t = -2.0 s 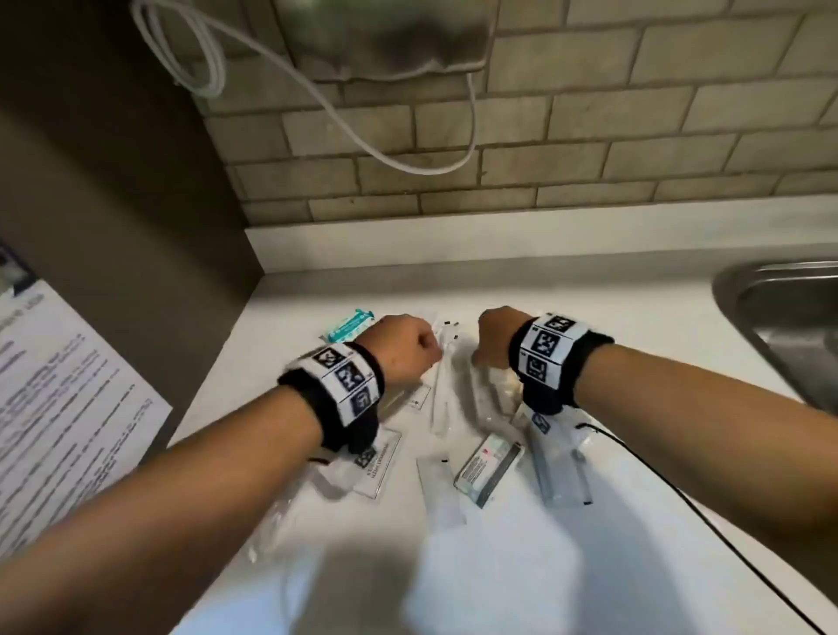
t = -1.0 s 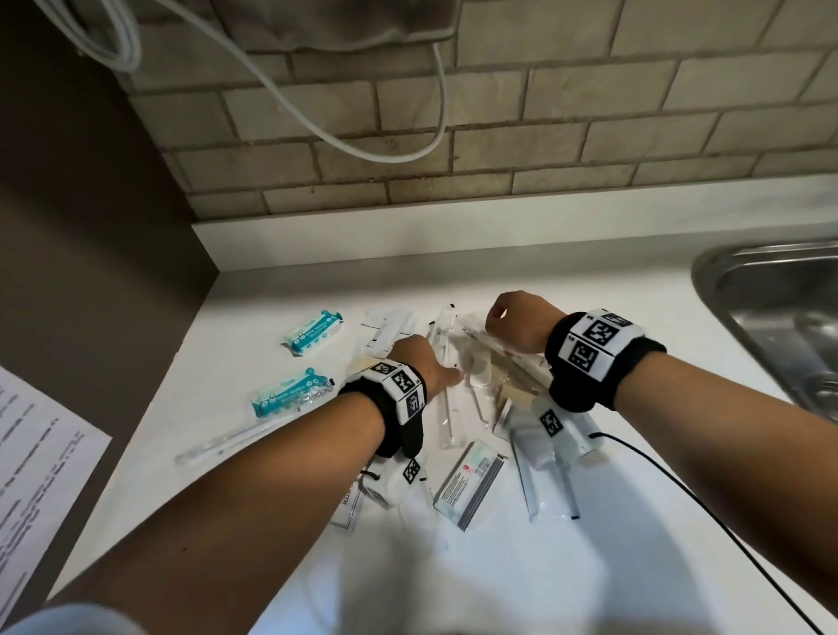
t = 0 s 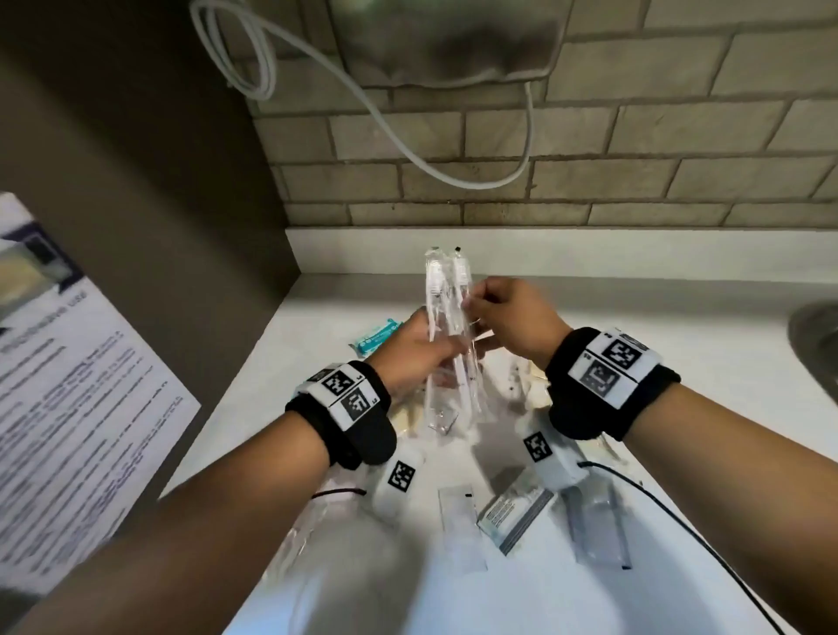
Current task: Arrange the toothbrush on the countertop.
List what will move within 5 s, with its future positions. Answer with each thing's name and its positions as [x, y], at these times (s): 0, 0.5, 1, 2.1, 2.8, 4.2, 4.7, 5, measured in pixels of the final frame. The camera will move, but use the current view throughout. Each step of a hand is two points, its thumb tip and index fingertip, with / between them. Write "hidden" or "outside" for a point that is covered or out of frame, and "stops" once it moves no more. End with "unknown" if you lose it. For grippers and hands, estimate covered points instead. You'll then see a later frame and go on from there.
wrapped white toothbrush: [443, 340] [259, 338] [256, 346] [330, 379] [293, 360] [267, 361] [267, 342] [272, 349]
wrapped white toothbrush: [465, 334] hidden hidden hidden hidden [293, 374] [292, 362] [290, 354]
wrapped white toothbrush: [295, 539] [295, 539] [295, 539] [334, 549] [296, 366] [305, 358] [279, 336] [279, 336]
left hand: [468, 341]/[476, 316] [283, 338]/[273, 334] [273, 344]/[271, 336] [349, 380]/[349, 379] [313, 373]/[305, 368] [272, 354]/[270, 348] [261, 370]/[272, 352] [267, 382]/[276, 362]
right hand: [466, 303]/[466, 312] [317, 364]/[330, 355] [309, 414]/[319, 373] [396, 519]/[373, 481] [356, 340]/[341, 356] [363, 331]/[348, 343] [271, 381]/[284, 353] [268, 408]/[295, 372]

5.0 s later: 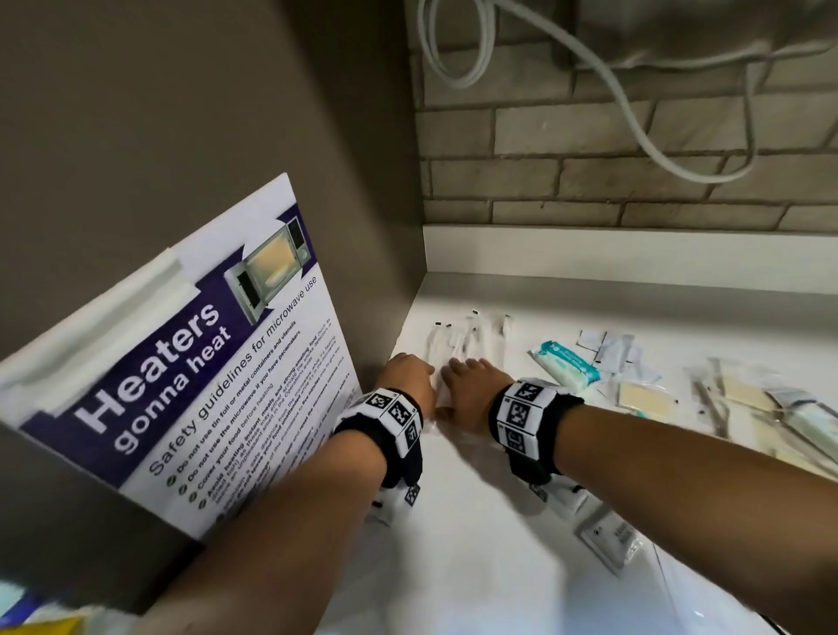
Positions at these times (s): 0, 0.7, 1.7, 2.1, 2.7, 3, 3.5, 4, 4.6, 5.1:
wrapped white toothbrush: [431, 347] [419, 343] [415, 336] [418, 360] stops
wrapped white toothbrush: hidden hidden hidden [495, 390] [480, 387] [472, 386] [471, 369] [466, 376] [471, 342] [471, 342]
wrapped white toothbrush: [493, 365] [493, 365] [493, 365] [493, 365] [493, 365] [498, 361] [500, 384] [497, 388] [499, 381] [508, 385]
wrapped white toothbrush: [504, 340] [504, 340] [504, 340] [519, 366] [524, 370] [521, 343] stops
left hand: [423, 381]/[426, 360] [411, 366]/[411, 354] [405, 371]/[406, 351] [476, 371]/[482, 363] [492, 400]/[477, 392] [466, 379]/[477, 363] [494, 393]/[494, 370] [472, 410]/[467, 391] [523, 403]/[512, 364] [512, 401]/[506, 377]
right hand: [431, 408]/[447, 373] [434, 408]/[449, 369] [429, 405]/[439, 361] [499, 376]/[510, 352] [532, 403]/[544, 402] [519, 415]/[502, 361] [505, 430]/[501, 377] [501, 435]/[496, 372] [561, 373]/[550, 348] [590, 382]/[589, 358]

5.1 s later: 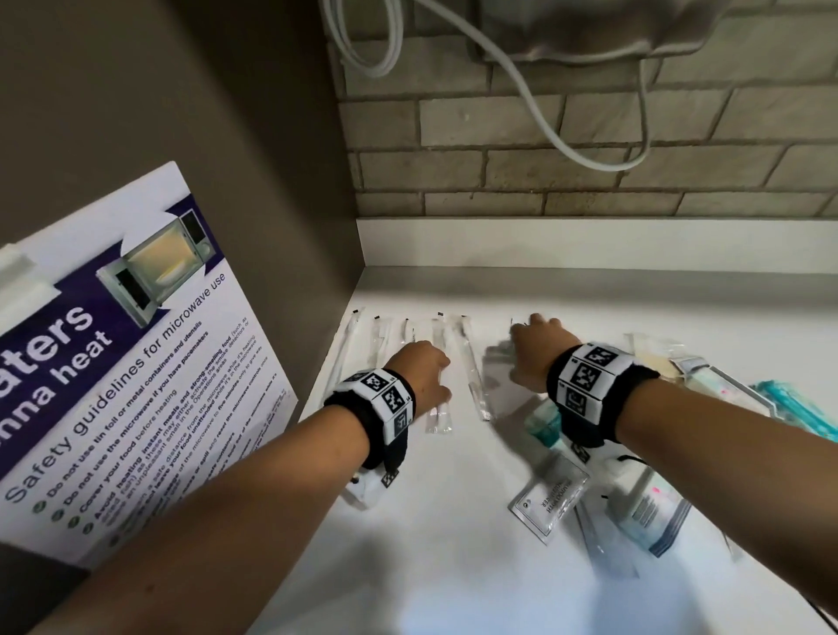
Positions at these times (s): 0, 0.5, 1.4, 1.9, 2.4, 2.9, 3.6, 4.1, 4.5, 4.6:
wrapped white toothbrush: [377, 344] [377, 344] [377, 344] [377, 344] [377, 344] [370, 328] stops
wrapped white toothbrush: [441, 373] [432, 374] [430, 372] [434, 373] [434, 371] [431, 370] [430, 330] stops
wrapped white toothbrush: [473, 368] [468, 360] [456, 361] [461, 365] [461, 363] [462, 336] stops
left hand: [447, 388]/[441, 366] [442, 396]/[441, 362] [436, 391]/[436, 345] [441, 400]/[443, 363] [441, 399]/[443, 360] [393, 357]/[396, 342] [357, 377]/[365, 376] [355, 374]/[363, 376] [351, 375]/[364, 375] [351, 379]/[364, 375]
right hand: [519, 364]/[518, 342] [471, 405]/[468, 377] [454, 392]/[454, 356] [464, 419]/[458, 400] [464, 424]/[455, 399] [437, 383]/[432, 346] [384, 401]/[399, 376] [383, 398]/[397, 363] [384, 405]/[397, 373] [383, 404]/[397, 371]

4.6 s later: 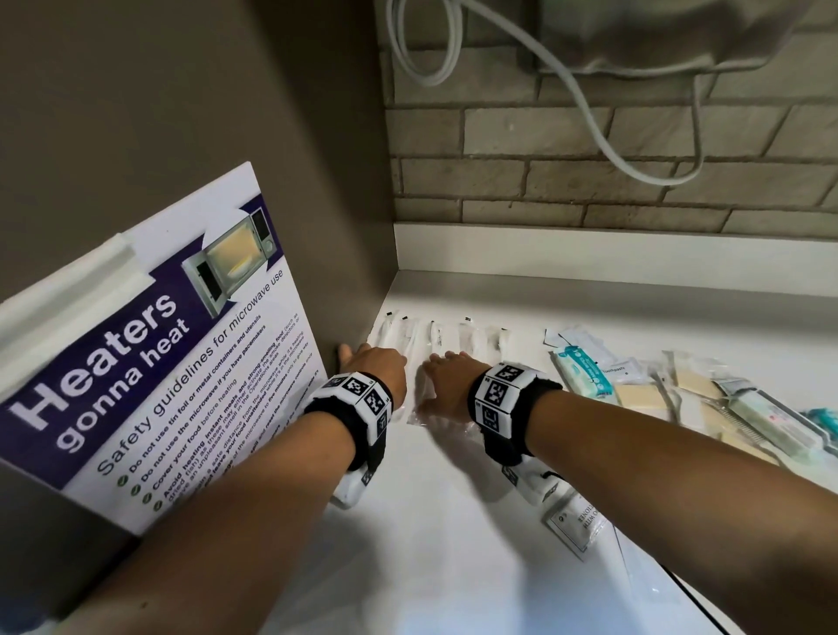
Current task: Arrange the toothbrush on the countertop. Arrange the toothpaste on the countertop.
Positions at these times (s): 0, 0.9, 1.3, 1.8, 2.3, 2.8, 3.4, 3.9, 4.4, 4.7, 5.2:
wrapped white toothbrush: [466, 335] [470, 356] [464, 368] [460, 366] [460, 365] [461, 364] hidden hidden hidden hidden hidden
wrapped white toothbrush: [499, 343] [501, 376] [494, 372] [494, 371] [495, 371] [494, 373] hidden hidden hidden hidden hidden
white toothpaste sachet: [570, 339] [570, 339] [570, 339] [570, 339] [570, 339] [570, 339] hidden hidden [606, 311] [620, 308] [605, 338]
white toothpaste sachet: hidden hidden hidden hidden hidden hidden [580, 339] [580, 339] [608, 336] [626, 340] [646, 336]
left hand: [386, 380]/[398, 377] [490, 398]/[485, 368] [476, 399]/[467, 368] [476, 395]/[463, 370] [475, 395]/[467, 367] [483, 383]/[473, 358] [551, 324]/[553, 327] [553, 348]/[547, 339] [576, 330]/[581, 321] [604, 313]/[612, 315] [575, 322]/[585, 336]
right hand: [417, 406]/[430, 374] [501, 415]/[507, 370] [483, 411]/[498, 368] [481, 414]/[496, 385] [480, 417]/[496, 396] [495, 399]/[499, 376] [589, 338]/[604, 336] [586, 354]/[612, 352] [631, 344]/[649, 336] [645, 358]/[660, 339] [657, 360]/[664, 320]

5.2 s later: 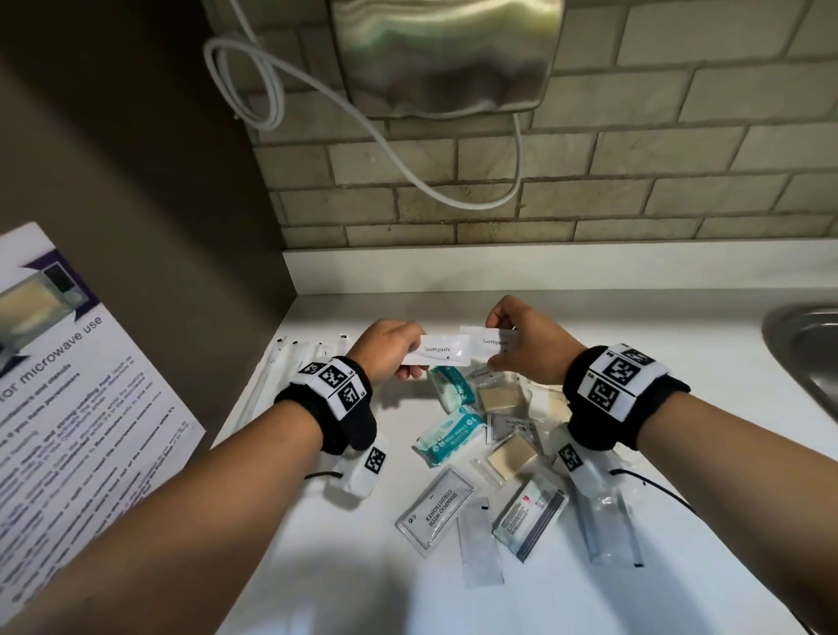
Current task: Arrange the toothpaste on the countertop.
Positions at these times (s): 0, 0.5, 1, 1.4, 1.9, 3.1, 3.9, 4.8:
white toothpaste sachet: [436, 350] [440, 339] [443, 336] [444, 356] [448, 369] [475, 398] [483, 398] [490, 397]
white toothpaste sachet: [488, 342] [457, 324] hidden hidden hidden hidden hidden hidden
white toothpaste sachet: [479, 543] [479, 543] [479, 543] [479, 543] [479, 543] [465, 518] [528, 404] [515, 361]
left hand: [416, 337]/[425, 349] [430, 316]/[455, 327] [435, 330]/[437, 324] [432, 346]/[443, 340] [432, 355]/[447, 349] [462, 394]/[475, 381] [471, 394]/[485, 384] [460, 386]/[486, 377]
right hand: [488, 364]/[491, 328] [459, 347]/[463, 313] [487, 376]/[479, 338] [477, 378]/[485, 377] [498, 393]/[504, 386] [458, 564]/[468, 521] [521, 421]/[524, 425] [530, 375]/[529, 356]

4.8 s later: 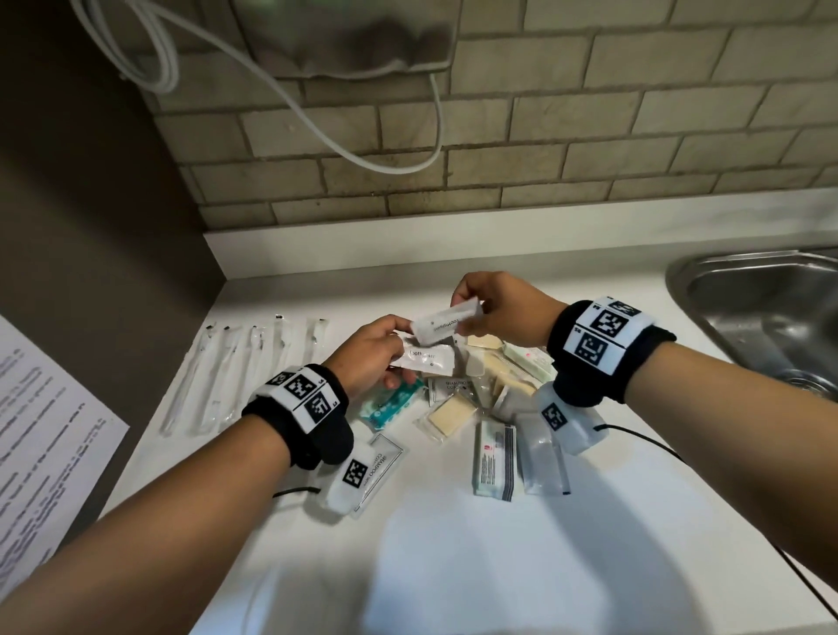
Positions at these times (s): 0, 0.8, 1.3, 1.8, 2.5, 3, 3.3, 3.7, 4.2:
white toothpaste sachet: [424, 356] [458, 323] [448, 321] [364, 317] [403, 325] [430, 326] [416, 313] [406, 329] [390, 314]
white toothpaste sachet: [446, 321] [481, 309] [471, 324] hidden hidden hidden hidden hidden hidden
white toothpaste sachet: hidden hidden hidden hidden [453, 366] [457, 365] [459, 365] [462, 364] [402, 308]
teal and white packet: hidden hidden hidden [383, 355] [435, 389] [457, 407] stops
teal and white packet: [392, 401] [392, 401] [392, 401] [375, 414] [454, 452] [490, 454] stops
white shampoo sachet: [377, 467] [377, 467] [377, 467] [353, 482] [455, 492] [501, 501] stops
white packet with dark stripe and pink mark: [494, 458] [494, 458] [494, 458] [509, 474] [530, 495] [565, 510] stops
left hand: [395, 349]/[420, 338] [429, 310]/[456, 302] [442, 307]/[450, 301] [348, 312]/[361, 289] [385, 319]/[400, 302] [413, 321]/[428, 307] [397, 316]/[412, 297] [386, 332]/[403, 313] [373, 291]/[387, 295]
right hand: [460, 332]/[457, 312] [467, 298]/[458, 283] [464, 298]/[456, 288] [358, 483]/[342, 379] [454, 484]/[425, 425] [431, 390]/[449, 388] [468, 371]/[452, 363] [451, 346]/[452, 348] [405, 301]/[411, 299]

